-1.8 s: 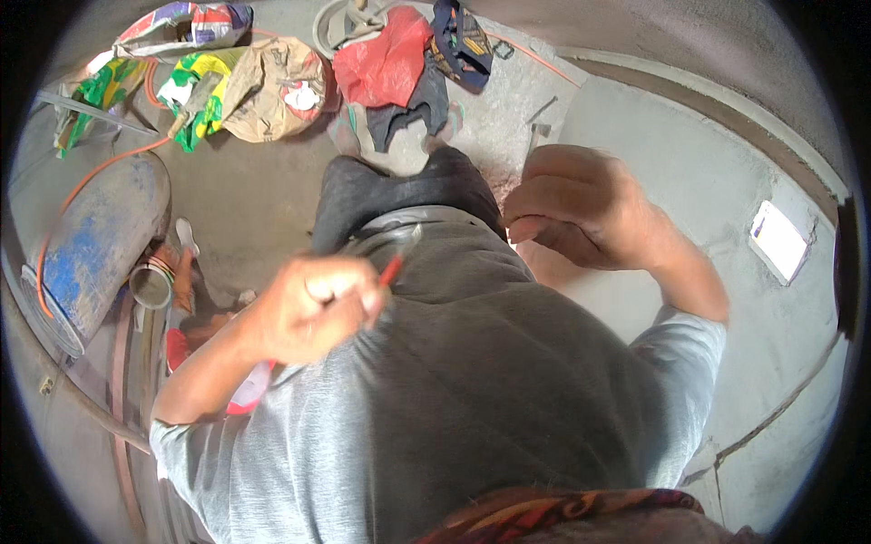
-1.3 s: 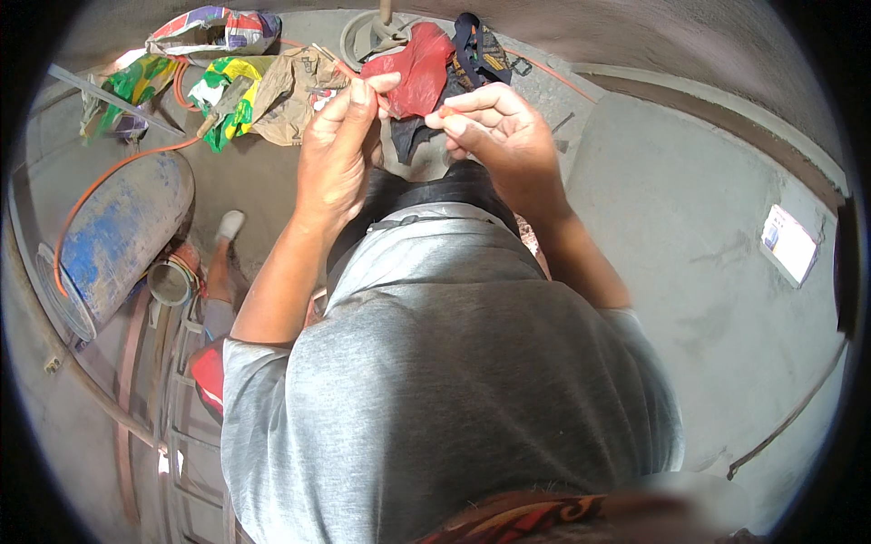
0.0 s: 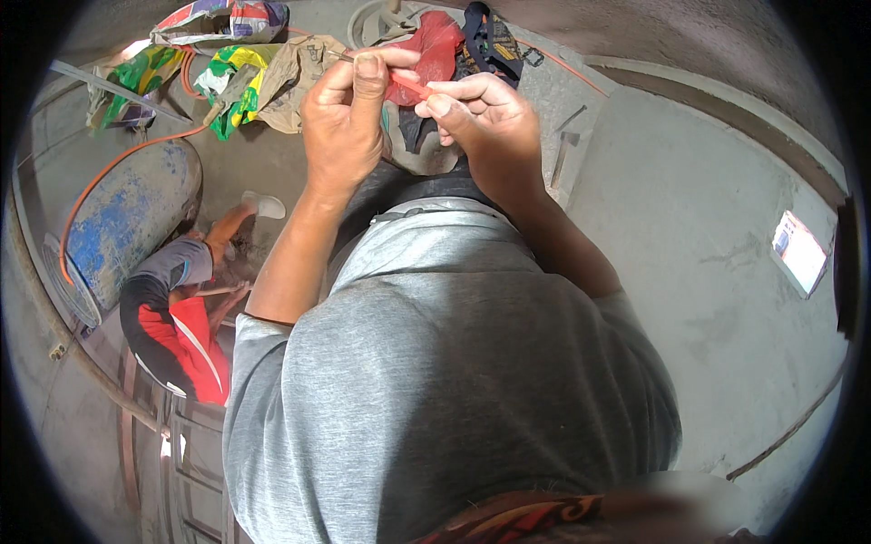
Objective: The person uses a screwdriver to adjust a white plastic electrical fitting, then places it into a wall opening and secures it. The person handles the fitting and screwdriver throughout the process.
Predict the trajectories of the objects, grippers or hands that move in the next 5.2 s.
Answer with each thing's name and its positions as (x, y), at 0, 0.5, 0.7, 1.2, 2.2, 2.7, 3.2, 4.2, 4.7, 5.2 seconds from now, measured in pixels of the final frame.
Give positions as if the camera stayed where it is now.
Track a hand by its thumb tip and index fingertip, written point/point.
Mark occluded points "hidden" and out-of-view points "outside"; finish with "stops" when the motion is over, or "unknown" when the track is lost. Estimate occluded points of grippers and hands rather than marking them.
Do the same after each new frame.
red screwdriver shaft: (408, 84) (400, 91) (407, 94) (444, 128) (421, 124) (430, 129) (376, 27) (407, 24) (453, 25) (483, 30)
dark screwdriver handle with red cap: hidden hidden hidden (323, 81) (326, 79) (329, 83) (336, 57) (382, 56) (424, 68) (462, 94)
left hand: (373, 56)/(406, 63) (377, 67)/(405, 85) (407, 81)/(416, 89) (341, 106)/(328, 86) (339, 101)/(327, 91) (328, 72)/(322, 83) (329, 68)/(328, 54) (367, 69)/(382, 59) (408, 69)/(428, 66) (340, 74)/(394, 72)
right hand: (435, 100)/(430, 90) (417, 100)/(418, 97) (419, 113)/(422, 110) (449, 135)/(441, 140) (420, 135)/(416, 125) (427, 139)/(425, 134) (365, 41)/(364, 38) (411, 20)/(397, 22) (444, 33)/(431, 35) (462, 52)/(447, 65)

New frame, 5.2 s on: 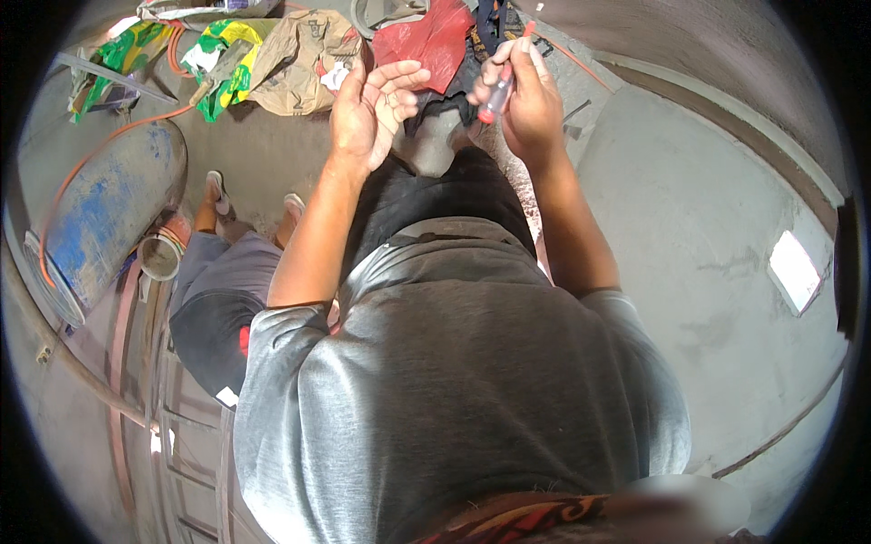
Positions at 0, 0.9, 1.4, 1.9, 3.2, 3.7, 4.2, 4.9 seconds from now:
red screwdriver shaft: (528, 30) (435, 78) (458, 115) (462, 89) (678, 156) (670, 130) (641, 143) (607, 137)
dark screwdriver handle with red cap: (497, 98) (436, 97) (453, 131) (453, 119) (651, 181) (641, 159) (629, 165) (607, 163)
white plastic junction box: (335, 76) (335, 76) (335, 76) (348, 60) (623, 144) (614, 103) (606, 100) (580, 102)
left hand: (354, 61)/(417, 64) (345, 77)/(351, 85) (339, 83)/(328, 79) (338, 62)/(325, 57) (621, 154)/(601, 115) (612, 121)/(590, 77) (598, 115)/(575, 67) (575, 119)/(550, 72)
right hand: (502, 51)/(482, 62) (403, 103)/(409, 99) (428, 130)/(432, 132) (420, 117)/(423, 115) (634, 171)/(633, 151) (625, 139)/(629, 118) (609, 142)/(621, 138) (589, 139)/(606, 133)

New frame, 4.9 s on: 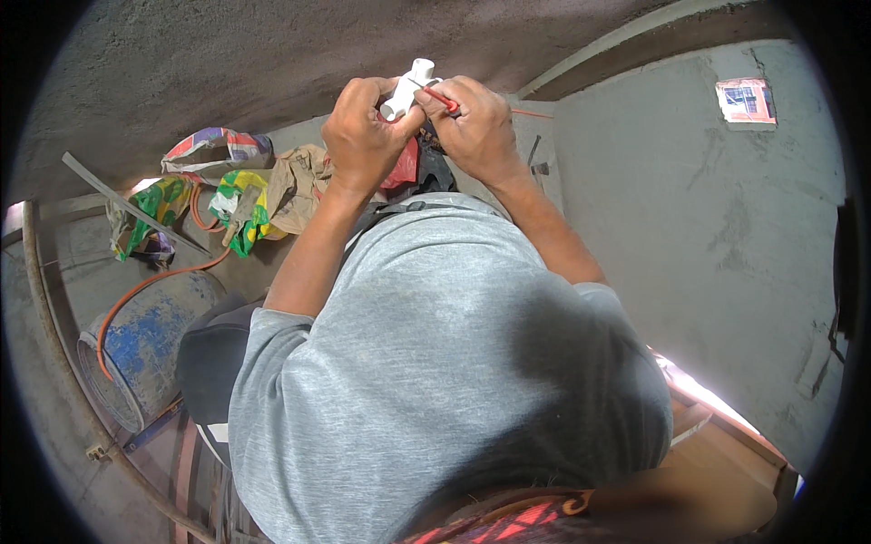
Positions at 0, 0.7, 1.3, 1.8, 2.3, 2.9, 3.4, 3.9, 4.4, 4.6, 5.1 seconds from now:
red screwdriver shaft: (434, 94) (450, 90) (446, 115) (441, 125) (443, 130) (442, 128) (438, 131) stops
dark screwdriver handle with red cap: (455, 109) (463, 106) (491, 149) (486, 157) (489, 163) (494, 161) (488, 162) (481, 161) (483, 158) (478, 155) (475, 163)
white plastic junction box: (408, 88) (410, 88) (402, 93) (403, 101) (402, 105) (398, 96) (400, 98) (402, 91) stops
left hand: (424, 102)/(393, 88) (417, 100)/(393, 88) (388, 97)/(376, 86) (396, 107)/(380, 96) (397, 109)/(381, 98) (398, 112)/(380, 97) (397, 113)/(381, 97) (397, 106)/(383, 89) stops
right hand: (425, 100)/(434, 93) (435, 100)/(446, 93) (469, 144)/(467, 120) (464, 154)/(462, 128) (467, 158)/(466, 133) (473, 158)/(477, 140) (466, 158)/(475, 151) (459, 151)/(467, 148) (461, 141)/(468, 142) (453, 148)/(462, 149) (452, 143)/(460, 144)

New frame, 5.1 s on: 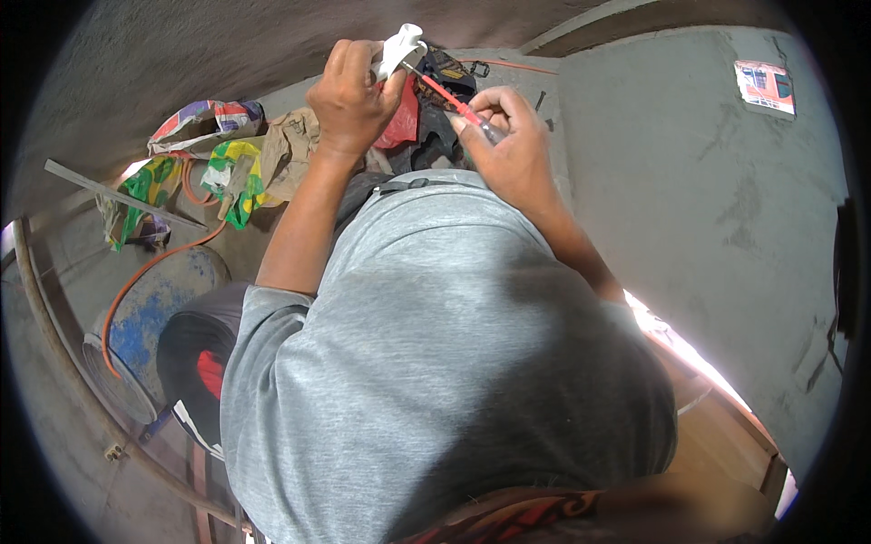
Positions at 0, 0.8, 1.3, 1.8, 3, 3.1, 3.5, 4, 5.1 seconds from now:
red screwdriver shaft: (441, 91) (442, 95) (447, 92) (440, 100) (477, 86) (477, 83) (456, 83) (459, 75) (526, 53)
dark screwdriver handle with red cap: (490, 131) (490, 132) (495, 121) (489, 128) (500, 116) (495, 106) (480, 102) (474, 99) (528, 89)
white plastic junction box: (400, 50) (403, 57) (404, 61) (404, 69) (394, 56) (404, 52) (423, 57) (428, 69) (463, 90)
left hand: (393, 68)/(378, 51) (398, 73)/(382, 56) (398, 79)/(384, 62) (398, 84)/(384, 70) (389, 62)/(422, 60) (399, 60)/(436, 59) (421, 64)/(456, 62) (434, 75)/(460, 71) (439, 81)/(448, 69)
right hand: (466, 108)/(472, 109) (470, 111)/(473, 114) (473, 110)/(480, 109) (468, 118)/(472, 115) (468, 112)/(471, 104) (461, 106)/(465, 94) (450, 106)/(455, 88) (452, 104)/(454, 93) (498, 81)/(493, 81)

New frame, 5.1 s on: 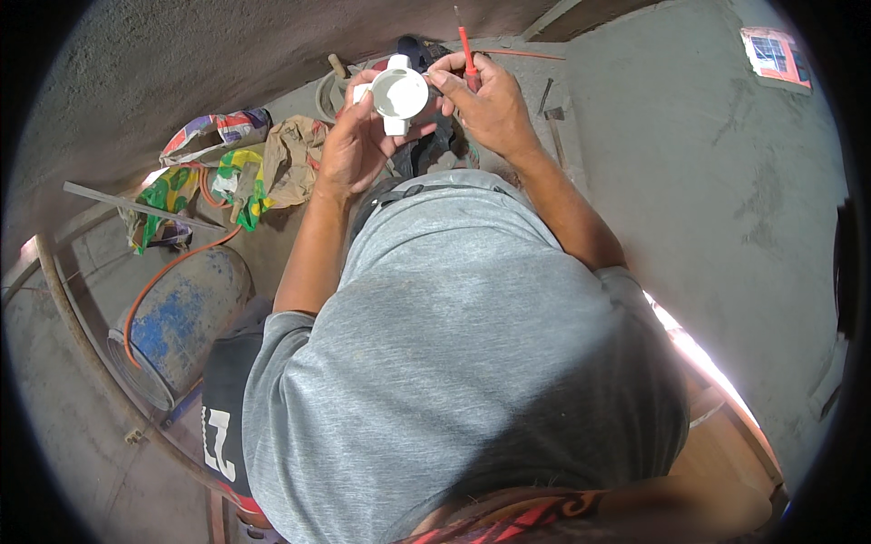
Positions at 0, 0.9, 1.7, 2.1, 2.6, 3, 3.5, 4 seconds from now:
red screwdriver shaft: (464, 41) (442, 53) (434, 53) (427, 55) (427, 54) (435, 48) (418, 69) (426, 77)
dark screwdriver handle with red cap: (472, 79) (466, 82) (458, 76) (450, 76) (446, 79) (451, 77) (444, 88) (448, 93)
left hand: (365, 90)/(384, 73) (395, 105)/(396, 70) (416, 105)/(391, 57) (413, 105)/(386, 57) (414, 111)/(385, 59) (413, 114)/(385, 64) (412, 118)/(385, 68) (409, 122)/(389, 76)
right hand: (434, 77)/(434, 77) (430, 77)/(436, 71) (423, 69)/(436, 57) (418, 73)/(433, 61) (416, 72)/(428, 62) (415, 69)/(431, 76) (414, 85)/(427, 75) (417, 88)/(433, 86)

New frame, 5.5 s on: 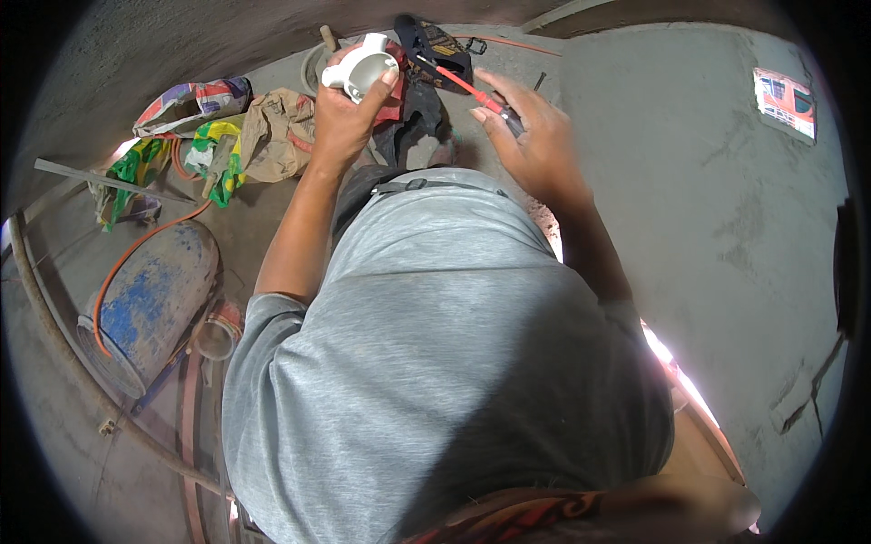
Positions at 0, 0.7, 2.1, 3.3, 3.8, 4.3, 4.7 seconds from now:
red screwdriver shaft: (460, 83) (428, 72) (425, 68) (410, 95) (412, 102) (416, 120) (410, 134)
dark screwdriver handle with red cap: (512, 120) (483, 109) (476, 90) (457, 117) (458, 125) (458, 141) (449, 151)
white plastic junction box: (365, 69) (359, 58) (359, 60) (357, 82) (361, 90) (370, 101) (367, 123)
left hand: (390, 73)/(374, 49) (389, 62)/(368, 39) (374, 74)/(361, 44) (363, 99)/(358, 66) (367, 105)/(365, 73) (372, 117)/(373, 87) (373, 139)/(369, 112)
right hand: (479, 114)/(479, 80) (465, 105)/(454, 79) (449, 84)/(460, 80) (435, 111)/(447, 109) (437, 123)/(450, 118) (436, 137)/(443, 136) (429, 149)/(432, 139)

